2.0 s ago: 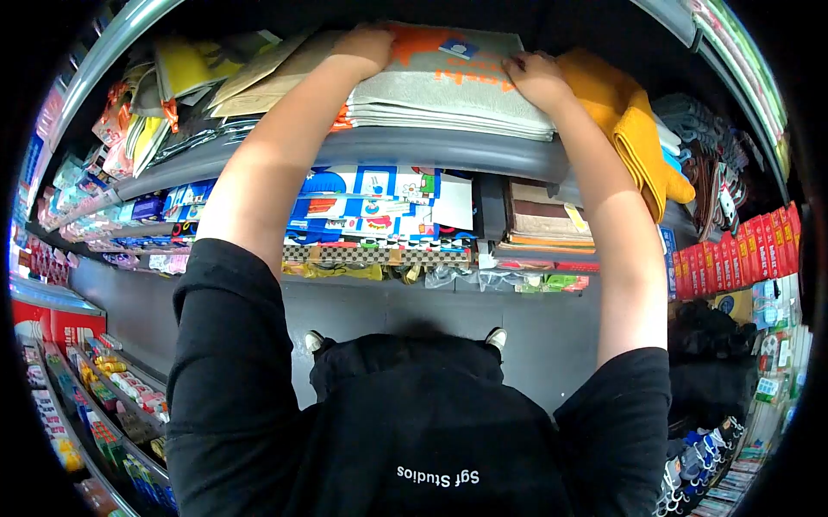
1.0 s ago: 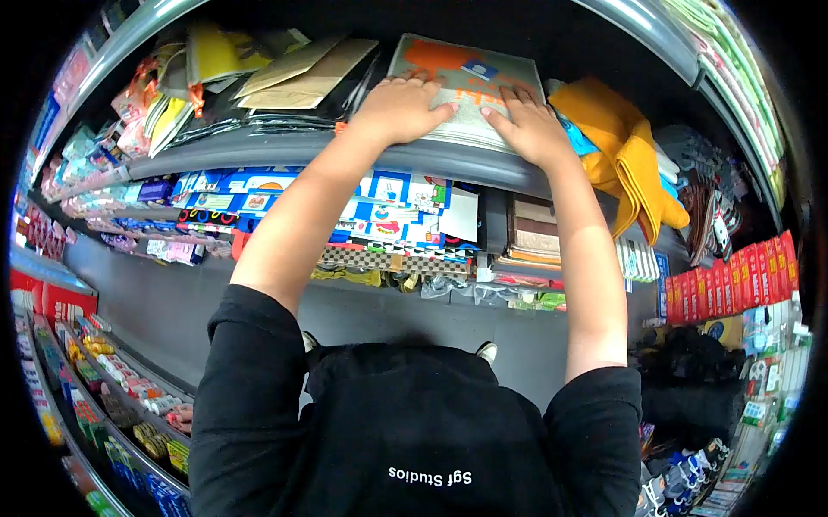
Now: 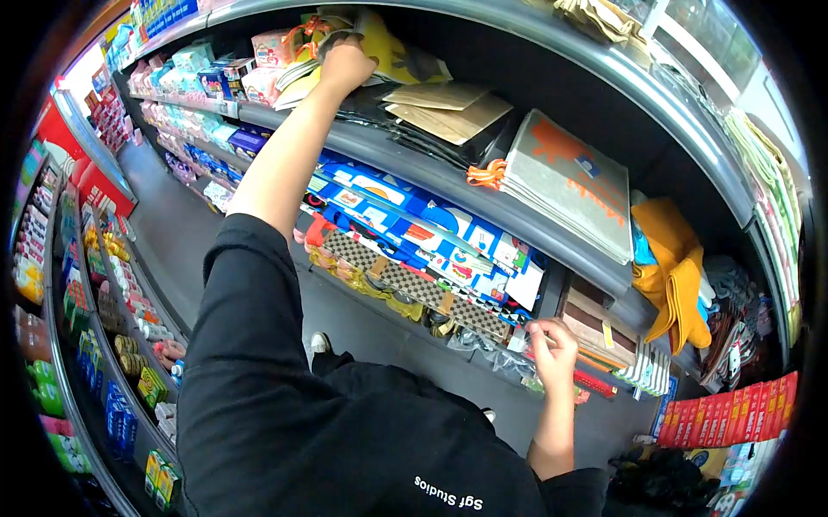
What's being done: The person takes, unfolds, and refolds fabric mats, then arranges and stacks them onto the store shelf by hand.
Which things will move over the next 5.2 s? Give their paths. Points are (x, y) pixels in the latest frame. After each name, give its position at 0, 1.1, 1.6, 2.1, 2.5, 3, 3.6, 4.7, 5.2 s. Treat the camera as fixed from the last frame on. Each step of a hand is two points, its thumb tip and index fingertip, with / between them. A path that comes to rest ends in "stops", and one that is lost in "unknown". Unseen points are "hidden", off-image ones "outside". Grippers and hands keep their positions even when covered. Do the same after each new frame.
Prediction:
gray mesh pouch with yellow print: (378, 49) (535, 98) (557, 157) (595, 178) (569, 207) (573, 197) (570, 184) (575, 175) (574, 176)
left hand: (377, 59)/(360, 36) (517, 136)/(529, 140) (497, 171)/(516, 152) (521, 165)/(533, 156) (537, 145)/(532, 134) (551, 137)/(560, 123) (536, 136)/(543, 121) (523, 161)/(527, 153) (517, 171)/(514, 164)
right hand: (533, 327)/(534, 328) (558, 324)/(555, 324) (603, 171)/(614, 170) (663, 183)/(655, 180) (636, 207)/(630, 220) (639, 177)/(641, 172) (624, 185)/(627, 176) (625, 226)/(624, 221) (637, 242)/(638, 244)

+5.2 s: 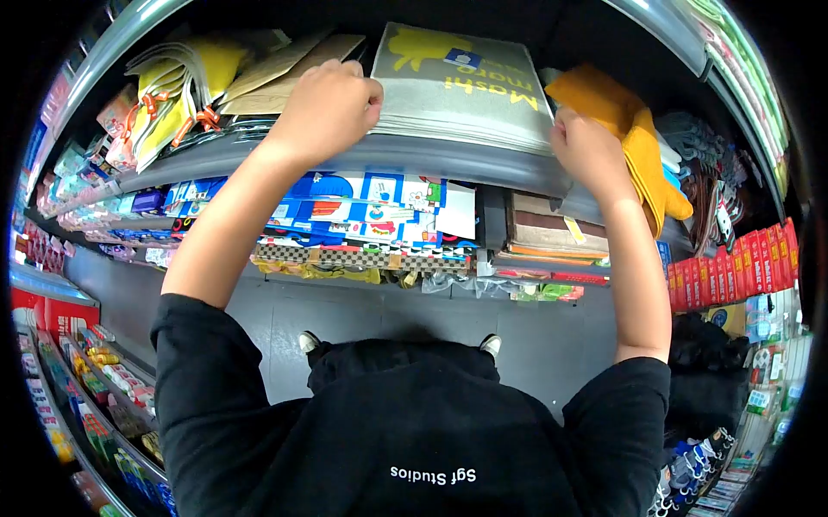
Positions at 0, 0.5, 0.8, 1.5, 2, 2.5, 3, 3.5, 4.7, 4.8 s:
gray mesh pouch with yellow print: hidden (175, 60) (175, 62) (205, 51) (200, 49) (318, 11) (451, 91) (454, 85) (461, 63) (461, 73)
left hand: (370, 105)/(366, 99) (183, 90)/(187, 81) (153, 52)/(160, 44) (182, 17)/(183, 20) (182, 14)/(178, 16) (392, 4)/outside (395, 126)/(393, 115) (367, 92)/(359, 87) (403, 44)/(401, 27) (396, 57)/(392, 41)
right hand: (562, 127)/(565, 128) (524, 192)/(540, 197) (498, 223)/(506, 223) (517, 278)/(517, 272) (508, 288)/(511, 284) (500, 272)/(503, 270) (546, 155)/(564, 123) (514, 52)/(525, 56) (527, 65)/(539, 67) (526, 67)/(538, 65)

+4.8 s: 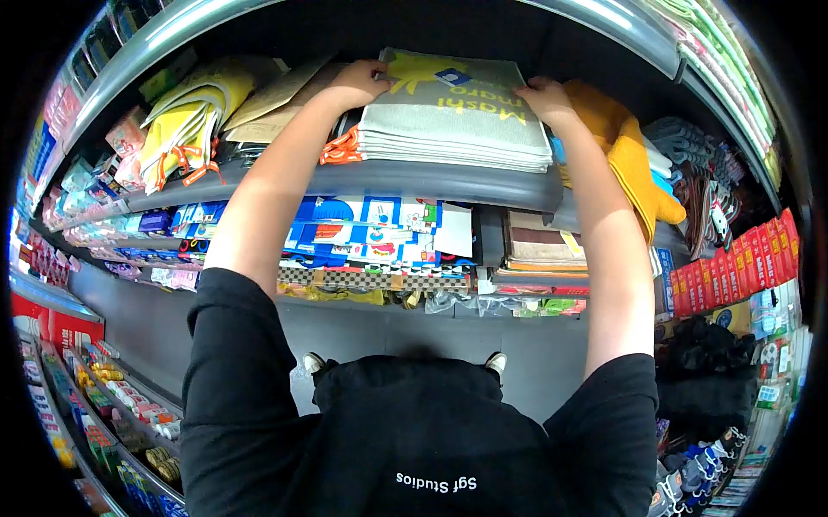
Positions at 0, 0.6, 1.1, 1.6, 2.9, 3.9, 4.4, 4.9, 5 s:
gray mesh pouch with yellow print: (213, 83) (213, 83) (213, 83) (213, 83) (424, 75) (438, 106) (432, 102) stops
left hand: (390, 84)/(386, 68) (368, 106)/(383, 89) (358, 117)/(364, 112) (225, 112)/(227, 108) (432, 134)/(487, 87) (365, 107)/(360, 89) (373, 94)/(363, 79) (378, 96)/(368, 89) (381, 92)/(372, 85)
right hand: (514, 87)/(526, 84) (532, 127)/(531, 117) (543, 137)/(550, 137) (523, 181)/(535, 184) (537, 169)/(538, 158) (517, 101)/(523, 115) (483, 88)/(485, 83) (488, 96)/(474, 82) (489, 97)/(476, 78)

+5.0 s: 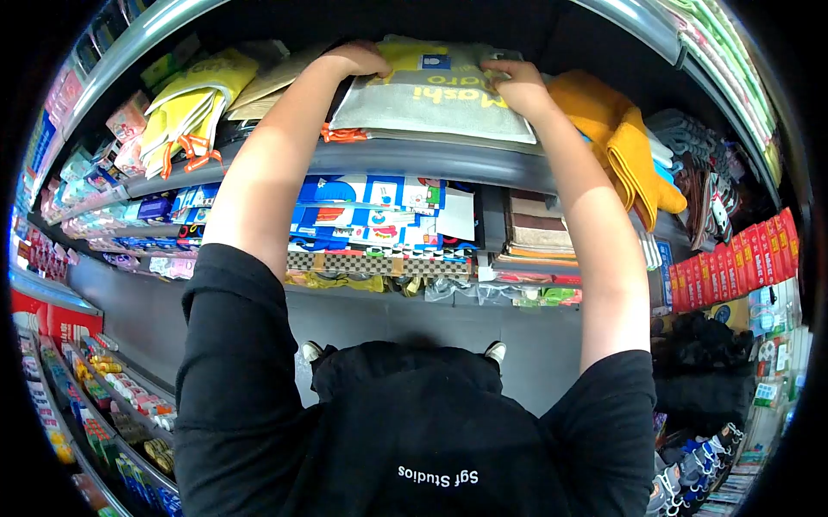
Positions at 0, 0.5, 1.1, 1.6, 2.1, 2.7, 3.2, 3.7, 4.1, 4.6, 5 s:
gray mesh pouch with yellow print: (435, 93) (448, 92) (455, 87) (455, 87) (458, 82) (459, 76) (456, 83) stops
left hand: (386, 75)/(377, 69) (397, 66)/(383, 50) (394, 61)/(397, 48) (387, 76)/(388, 68) (389, 67)/(392, 57) (405, 56)/(407, 31) (403, 69)/(398, 58) (384, 89)/(383, 86) (369, 118)/(366, 113) (344, 377)/(341, 380) (301, 477)/outside
right hand: (493, 81)/(480, 63) (517, 87)/(512, 72) (525, 82)/(517, 73) (528, 92)/(523, 85) (531, 90)/(523, 72) (517, 64)/(514, 49) (520, 79)/(520, 66) (531, 111)/(536, 100) (534, 144)/(544, 150) (432, 306)/(441, 306) (417, 308)/(426, 303)

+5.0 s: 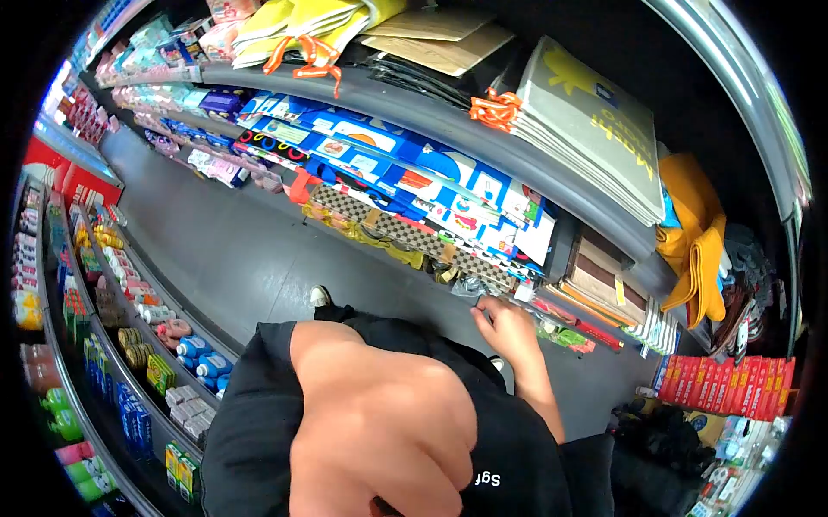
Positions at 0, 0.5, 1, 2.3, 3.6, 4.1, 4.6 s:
gray mesh pouch with yellow print: (349, 9) (349, 9) outside (534, 73) (592, 113) (590, 114) (597, 119)
left hand: outside (302, 21)/(337, 14) outside (509, 131)/(519, 121) (541, 83)/(535, 64) (542, 70)/(546, 51) (543, 77)/(550, 58)
right hand: (476, 312)/(484, 310) (482, 321)/(488, 318) (491, 329)/(495, 325) (561, 109)/(561, 93) (647, 137)/(658, 137) (641, 134)/(644, 134) (647, 151)/(650, 152)

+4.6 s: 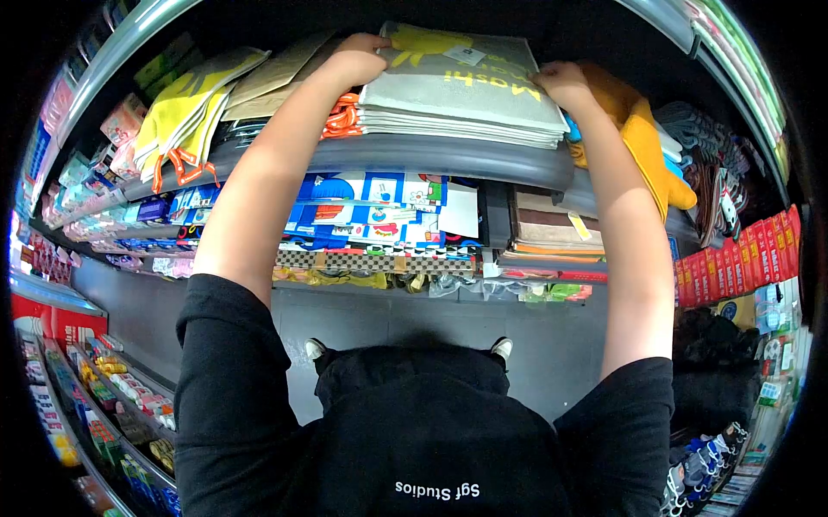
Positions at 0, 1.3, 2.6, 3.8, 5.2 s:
gray mesh pouch with yellow print: (201, 83) (201, 83) (192, 101) (285, 29) (355, 185)
left hand: (386, 64)/(390, 42) (390, 50)/(379, 42) (197, 189)/(205, 187) (158, 210)/(168, 207) (264, 206)/(280, 171)
right hand: (528, 77)/(535, 77) (522, 52)/(530, 44) (192, 115)/(196, 100) outside (447, 156)/(429, 157)

